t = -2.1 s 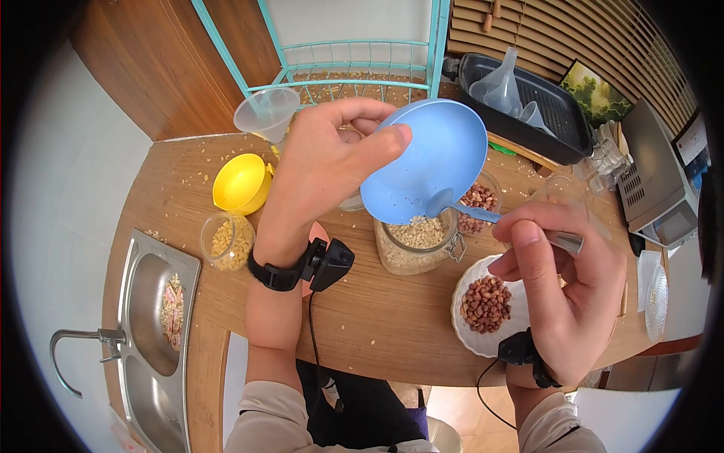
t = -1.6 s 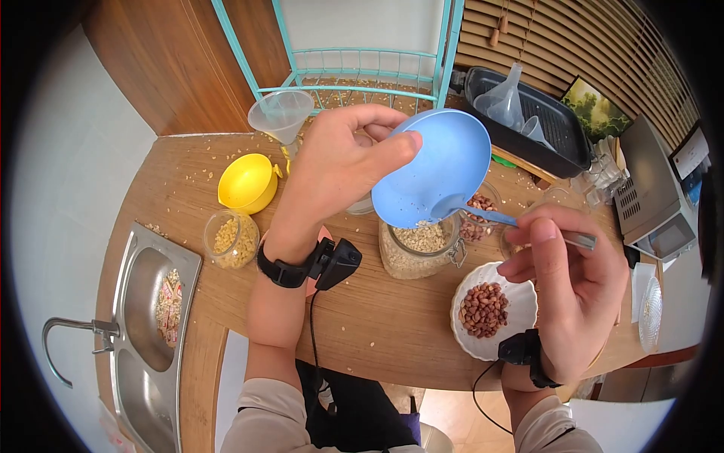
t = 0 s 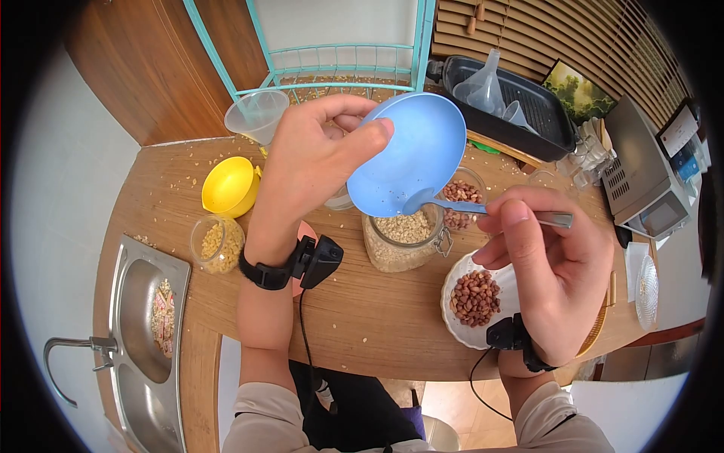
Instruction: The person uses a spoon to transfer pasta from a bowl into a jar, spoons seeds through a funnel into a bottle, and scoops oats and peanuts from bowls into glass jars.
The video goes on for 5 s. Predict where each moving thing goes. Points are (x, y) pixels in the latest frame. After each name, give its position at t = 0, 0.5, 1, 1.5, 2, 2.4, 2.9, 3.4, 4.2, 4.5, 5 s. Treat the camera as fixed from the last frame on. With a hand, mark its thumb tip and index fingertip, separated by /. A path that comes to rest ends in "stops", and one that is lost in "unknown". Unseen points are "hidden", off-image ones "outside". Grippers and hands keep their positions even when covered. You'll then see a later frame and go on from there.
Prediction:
shallow blue bowl: (408, 155) (402, 153) (400, 152) (398, 151) (384, 141) (381, 150) (334, 187) (319, 199) (400, 143) (404, 152) (397, 156)
metal spoon: (481, 208) (486, 213) (486, 208) (485, 206) (500, 203) (513, 199) (502, 259) (578, 193) (638, 191) (651, 207) (648, 205)
left hand: (388, 126)/(379, 114) (383, 123)/(373, 112) (383, 122)/(373, 111) (379, 122)/(371, 112) (366, 115)/(358, 106) (352, 126)/(342, 123) (298, 186)/(309, 179) (282, 195)/(288, 183) (364, 132)/(359, 145) (368, 138)/(362, 151) (362, 153)/(353, 161)
right hand: (515, 203)/(502, 205) (524, 208)/(508, 207) (514, 212)/(503, 209) (516, 212)/(502, 211) (535, 206)/(521, 204) (550, 203)/(533, 203) (572, 284)/(547, 260) (644, 212)/(616, 201) (668, 209)/(649, 198) (676, 222)/(659, 213) (673, 222)/(654, 209)

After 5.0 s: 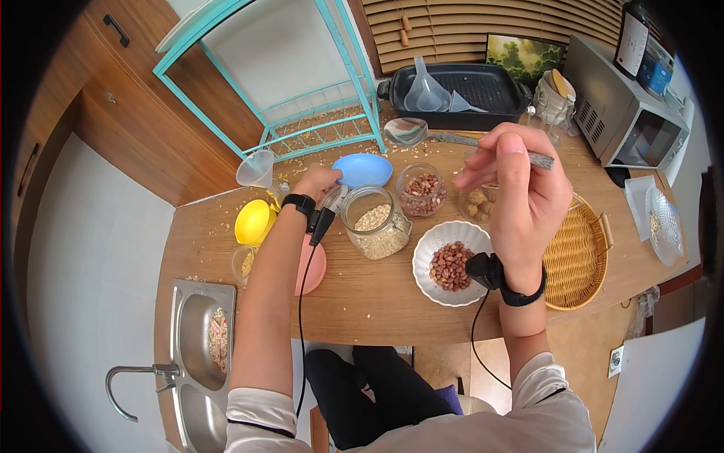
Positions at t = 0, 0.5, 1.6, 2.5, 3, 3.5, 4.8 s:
metal spoon: (465, 140) (469, 140) (476, 155) (444, 171) (441, 173) (447, 171) (453, 171)
clip-top glass jar of oats: (376, 224) (376, 224) (370, 254) (351, 284) (348, 281) (348, 281) (329, 291)
shallow pink bowl: (303, 267) (303, 267) (303, 267) (303, 267) (296, 264) (301, 250) (300, 247)
left hand: (341, 175)/(337, 183) (343, 179)/(340, 188) (378, 269)/(368, 216) (356, 307)/(345, 245) (291, 291)/(265, 285) (292, 280)/(273, 276) (329, 310)/(293, 259)
right hand: (510, 138)/(488, 139) (513, 139)/(491, 139) (504, 141)/(487, 148) (480, 151)/(463, 162) (480, 152)/(460, 161) (489, 149)/(469, 157) (492, 150)/(471, 158)

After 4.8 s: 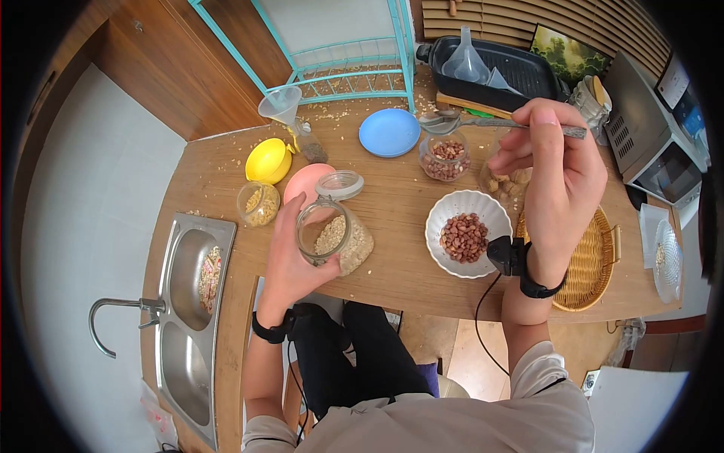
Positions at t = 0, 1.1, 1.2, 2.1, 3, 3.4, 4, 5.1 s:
metal spoon: (500, 122) (510, 118) (512, 116) (494, 128) (483, 179) (485, 174) (488, 180) hidden
left hand: (333, 256)/(305, 196) (444, 189)/(451, 168) (445, 195)/(453, 174) (439, 216)/(467, 189) (421, 186)/(434, 174) (419, 187)/(426, 162) (423, 167)/(417, 140) (437, 167)/(436, 154)
right hand: (543, 109)/(519, 115) (553, 102)/(531, 108) (556, 101)/(535, 108) (537, 116)/(518, 118) (536, 178)/(516, 185) (532, 168)/(516, 177) (531, 167)/(520, 179) unknown

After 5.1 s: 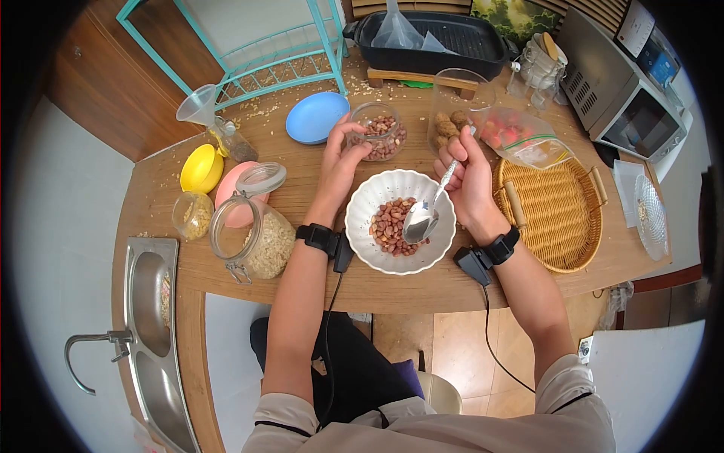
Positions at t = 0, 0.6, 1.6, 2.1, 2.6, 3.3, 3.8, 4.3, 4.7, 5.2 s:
small glass jar of peanuts: (377, 133) (376, 141) (370, 151) (367, 156) stops
left hand: (365, 144)/(364, 130) (359, 147)/(358, 140) (357, 150)/(347, 121) (345, 150)/(346, 125) (346, 152)/(346, 127) (346, 153)/(350, 132) stops

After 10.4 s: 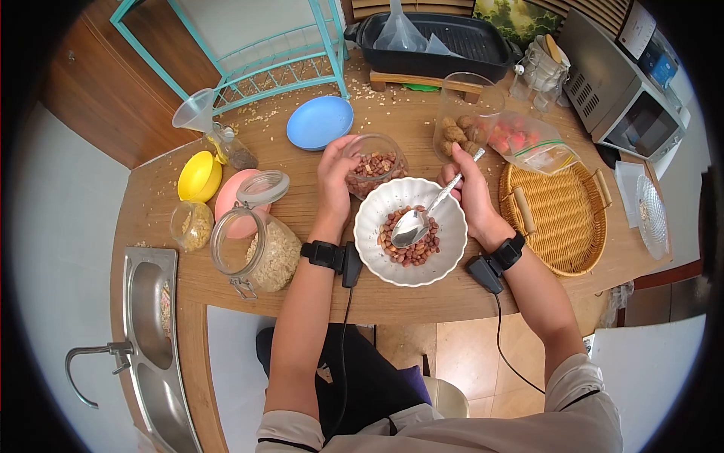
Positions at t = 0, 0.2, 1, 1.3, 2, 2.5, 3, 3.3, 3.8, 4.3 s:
metal spoon: (438, 202) (435, 203) (439, 209) (430, 203) (425, 202) (426, 202) (419, 189) (418, 190) (425, 192) (427, 193)

